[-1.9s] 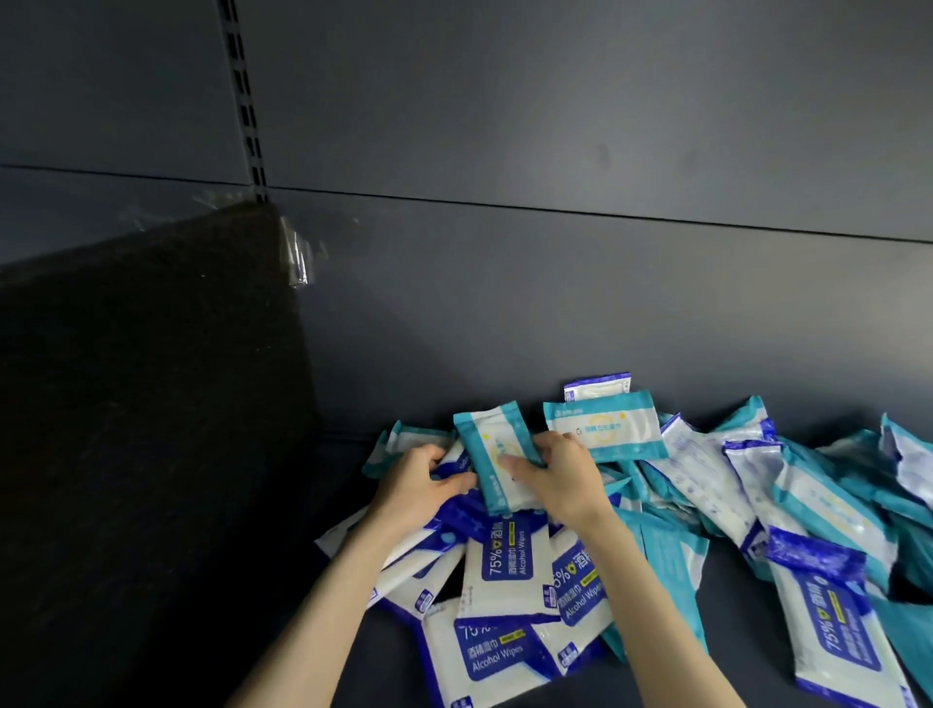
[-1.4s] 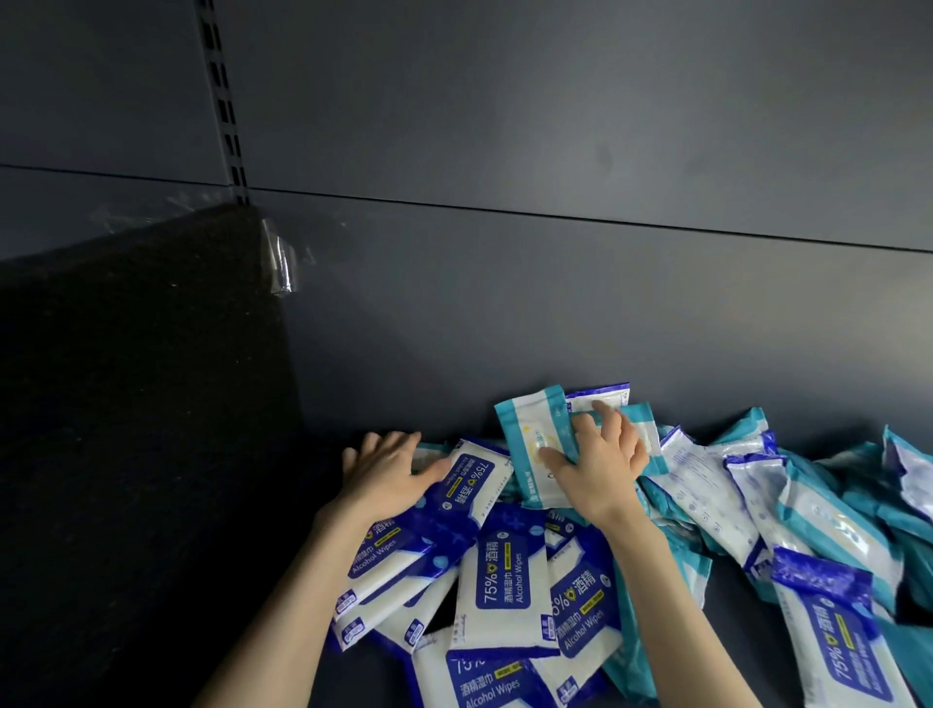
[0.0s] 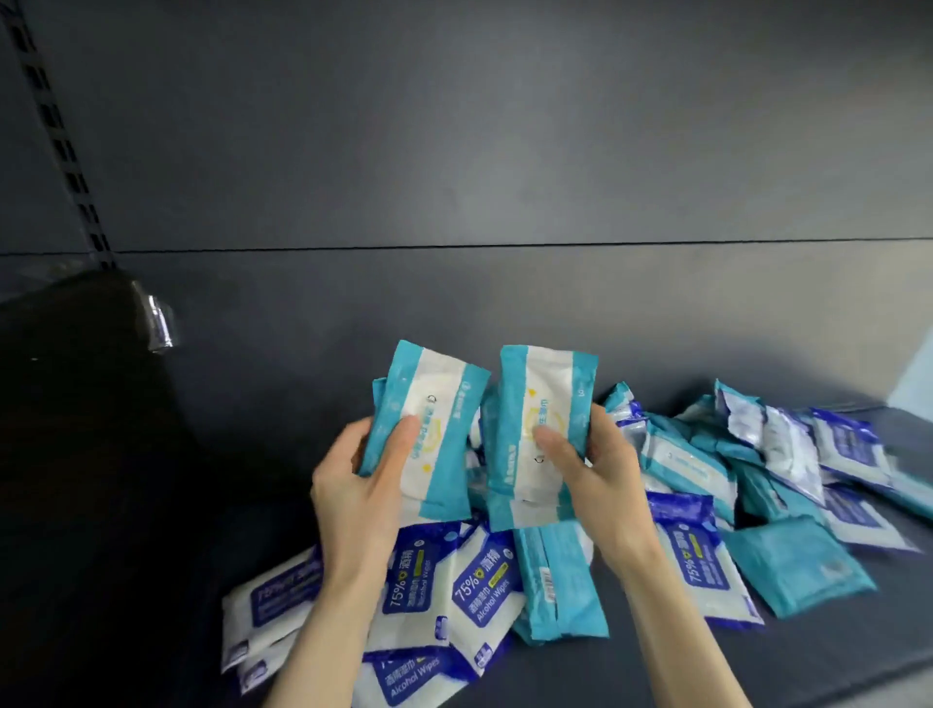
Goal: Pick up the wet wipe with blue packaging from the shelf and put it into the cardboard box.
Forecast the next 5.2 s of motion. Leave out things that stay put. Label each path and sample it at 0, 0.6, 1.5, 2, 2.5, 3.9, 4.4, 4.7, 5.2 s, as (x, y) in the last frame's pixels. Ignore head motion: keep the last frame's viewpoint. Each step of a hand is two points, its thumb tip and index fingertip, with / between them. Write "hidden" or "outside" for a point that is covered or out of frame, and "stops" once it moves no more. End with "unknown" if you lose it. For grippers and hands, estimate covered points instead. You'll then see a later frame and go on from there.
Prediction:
teal wet wipe packs: (539, 435) hidden outside outside outside hidden hidden hidden hidden
teal wet wipe packs: (427, 431) outside outside outside outside hidden hidden hidden hidden
blue-white alcohol wipe packs: (280, 597) (280, 597) (280, 597) (280, 597) (280, 597) (280, 597) (280, 597) (280, 597) (297, 614)
left hand: (411, 418)/(406, 425) outside outside outside outside outside outside/(401, 681) (324, 593)/(302, 563) (335, 608)/(286, 594)

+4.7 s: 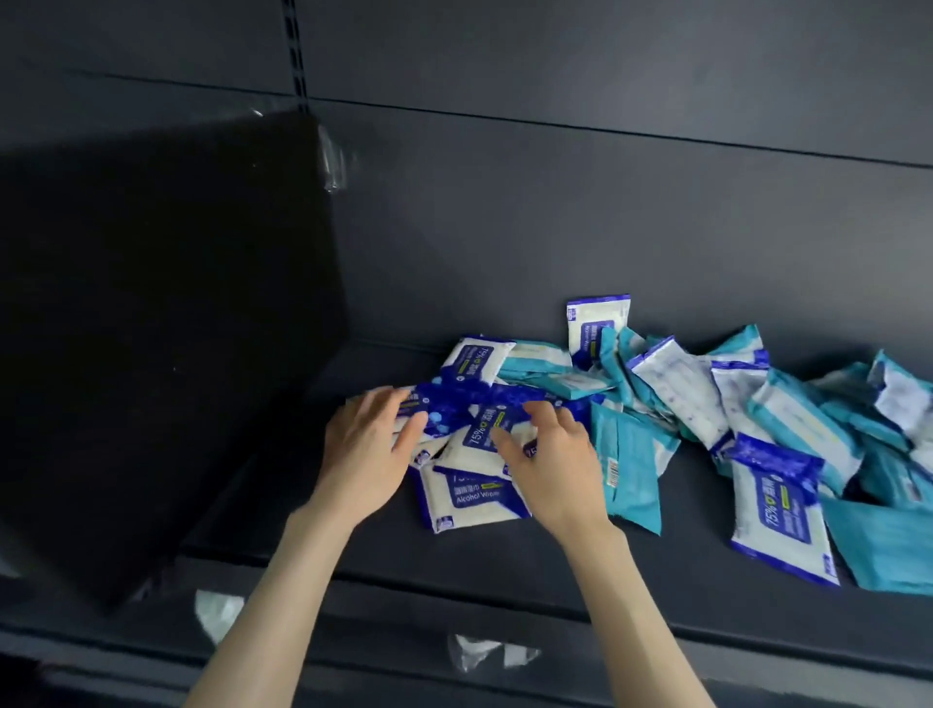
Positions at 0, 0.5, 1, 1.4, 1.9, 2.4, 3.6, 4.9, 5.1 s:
blue-white alcohol wipe packs: (408, 409) (394, 424) (359, 427) (358, 432) (351, 406) (426, 400) outside outside outside
blue-white alcohol wipe packs: (488, 431) (495, 427) (464, 375) (453, 383) (488, 370) (500, 422) outside outside outside
left hand: (419, 408)/(405, 387) (424, 428)/(389, 409) (395, 414)/(363, 404) (379, 425)/(365, 407) (371, 394)/(366, 386) (429, 378)/(438, 380) outside outside outside
right hand: (494, 422)/(526, 399) (486, 409)/(545, 380) (458, 354)/(487, 355) (445, 362)/(477, 358) (476, 359)/(490, 356) (482, 405)/(479, 391) unknown

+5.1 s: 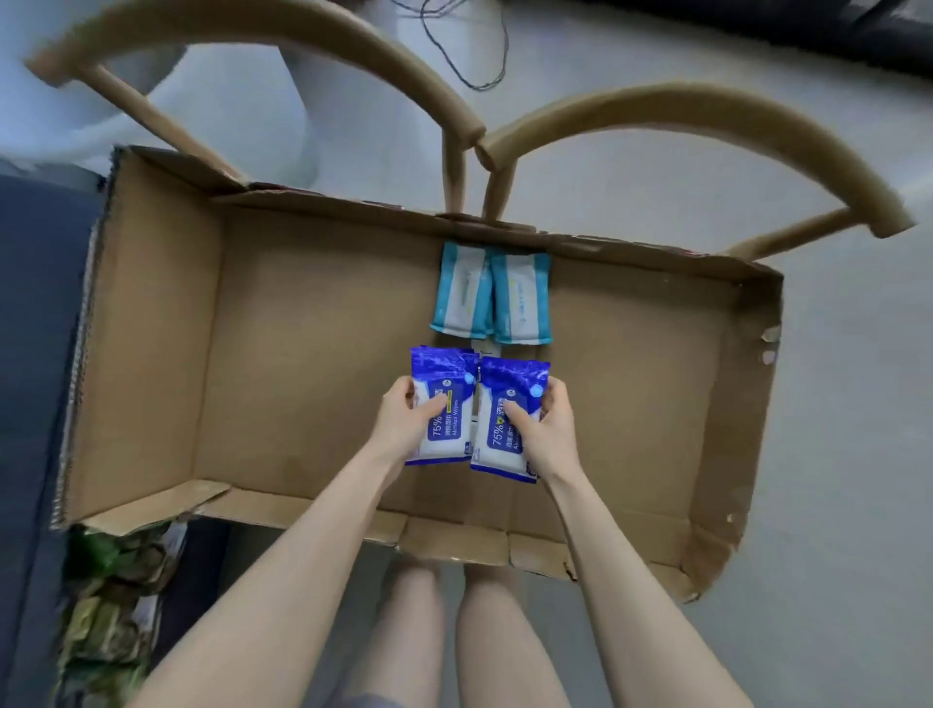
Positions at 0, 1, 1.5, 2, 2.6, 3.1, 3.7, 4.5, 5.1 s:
blue-white alcohol wipe packs: (442, 404) (454, 385) stops
blue-white alcohol wipe packs: (510, 418) (507, 390) stops
left hand: (446, 396)/(437, 388) (436, 394)/(426, 373) outside/(110, 665) outside unknown
right hand: (505, 400)/(526, 378) (512, 388)/(523, 364) (261, 658)/(268, 596) outside unknown

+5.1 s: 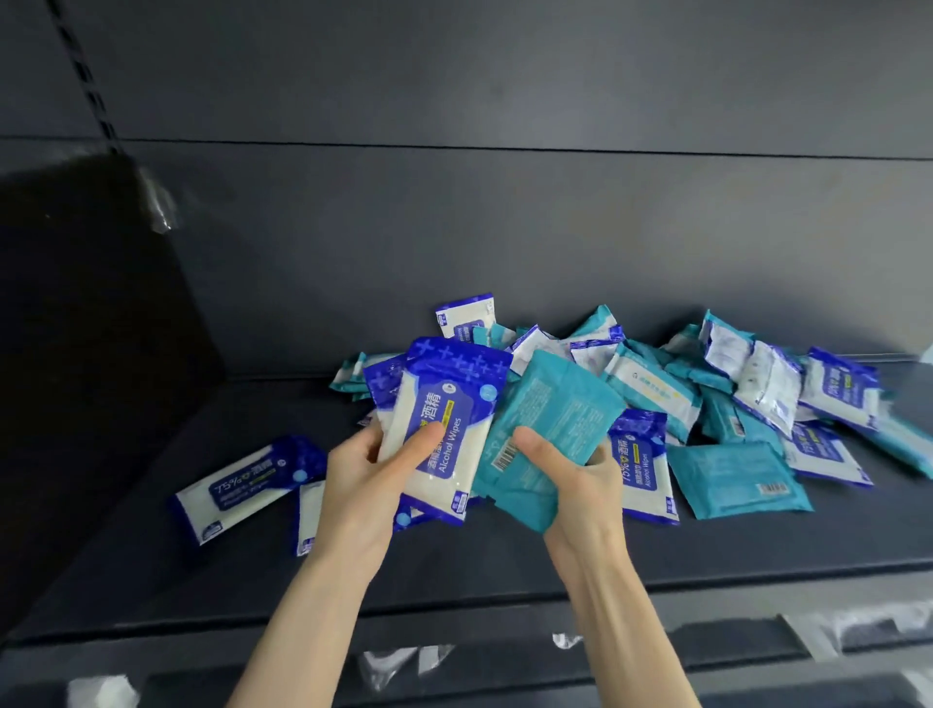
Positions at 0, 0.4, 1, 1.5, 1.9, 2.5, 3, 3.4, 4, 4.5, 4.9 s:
blue-white alcohol wipe packs: (443, 425) (442, 609) hidden hidden outside outside outside outside outside outside hidden
teal wet wipe packs: (547, 438) (597, 622) hidden hidden outside outside outside outside outside outside hidden
left hand: (445, 432)/(436, 419) (452, 593)/(469, 554) outside unknown
right hand: (511, 438)/(525, 413) (555, 630)/(571, 587) unknown

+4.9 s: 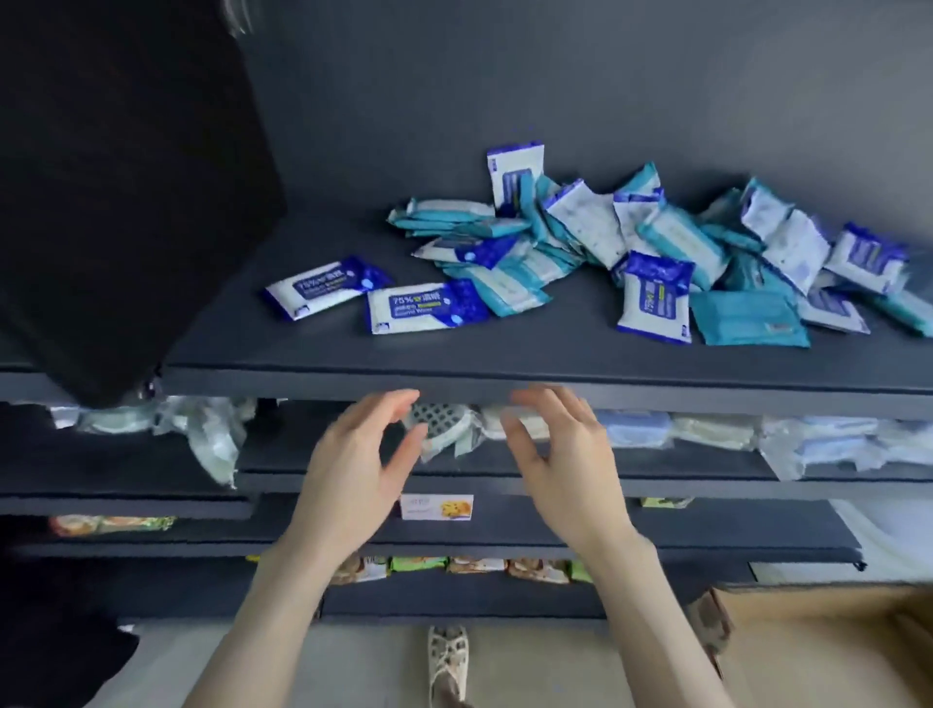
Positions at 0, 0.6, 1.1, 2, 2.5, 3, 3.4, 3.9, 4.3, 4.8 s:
blue-white alcohol wipe packs: (324, 286) (336, 275) (359, 279) (392, 245) (432, 217) (499, 175) (509, 173) (500, 167) (574, 440) outside
blue-white alcohol wipe packs: (426, 305) (421, 308) (450, 258) (461, 270) (490, 241) (561, 204) (562, 207) (578, 225) (644, 530) outside
left hand: (422, 427)/(416, 394) (349, 275)/(336, 255) (368, 258)/(349, 237) (401, 233)/(393, 238) (437, 210)/(440, 207) (506, 166)/(497, 170) (511, 171)/(503, 174) (507, 165)/(508, 167) (586, 433)/(599, 431) outside
right hand: (508, 411)/(508, 392) (414, 293)/(423, 256) (451, 248)/(464, 237) (448, 244)/(473, 234) (479, 224)/(496, 197) (562, 189)/(577, 176) (565, 193)/(578, 185) (588, 213)/(598, 189) (666, 512)/(675, 500) outside

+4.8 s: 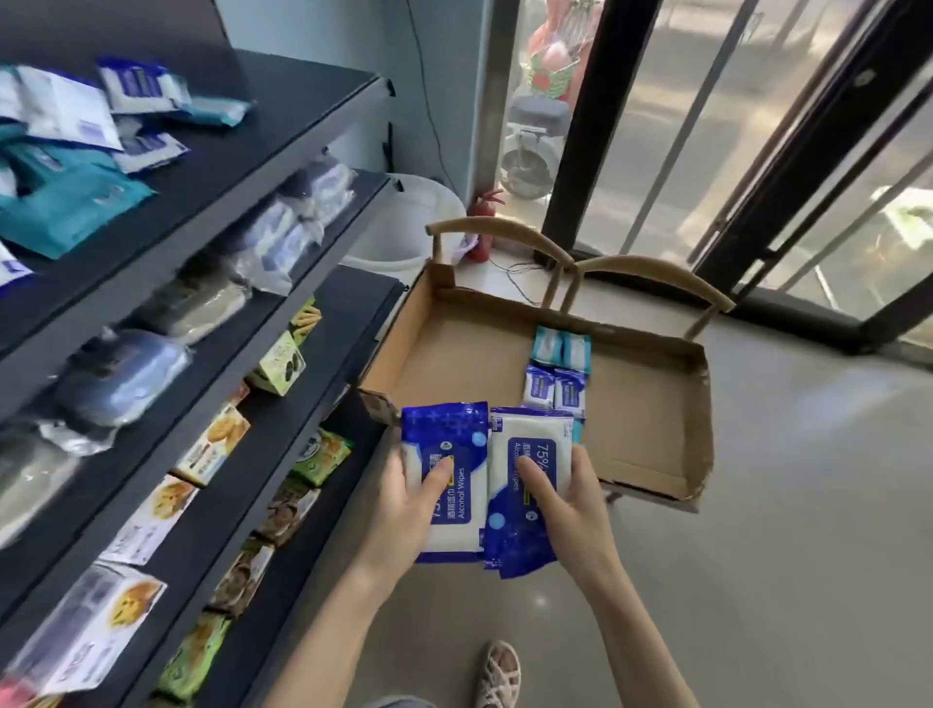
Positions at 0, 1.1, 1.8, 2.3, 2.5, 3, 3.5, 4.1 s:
blue-white alcohol wipe packs: (446, 482) (555, 360) (538, 385) (541, 378) (541, 379) (541, 379) (541, 379) hidden
blue-white alcohol wipe packs: (528, 489) (596, 363) (569, 392) (571, 386) (573, 387) (573, 387) (573, 387) hidden
left hand: (453, 459)/(438, 441) (559, 342)/(548, 341) (539, 373)/(524, 368) (538, 371)/(533, 370) (535, 357)/(531, 359) (448, 360)/(437, 353) (175, 615)/(149, 598) outside
right hand: (519, 457)/(532, 445) (595, 347)/(605, 350) (566, 380)/(581, 380) (573, 379)/(579, 376) (573, 361)/(577, 356) (488, 351)/(484, 345) (260, 505)/(250, 493) outside

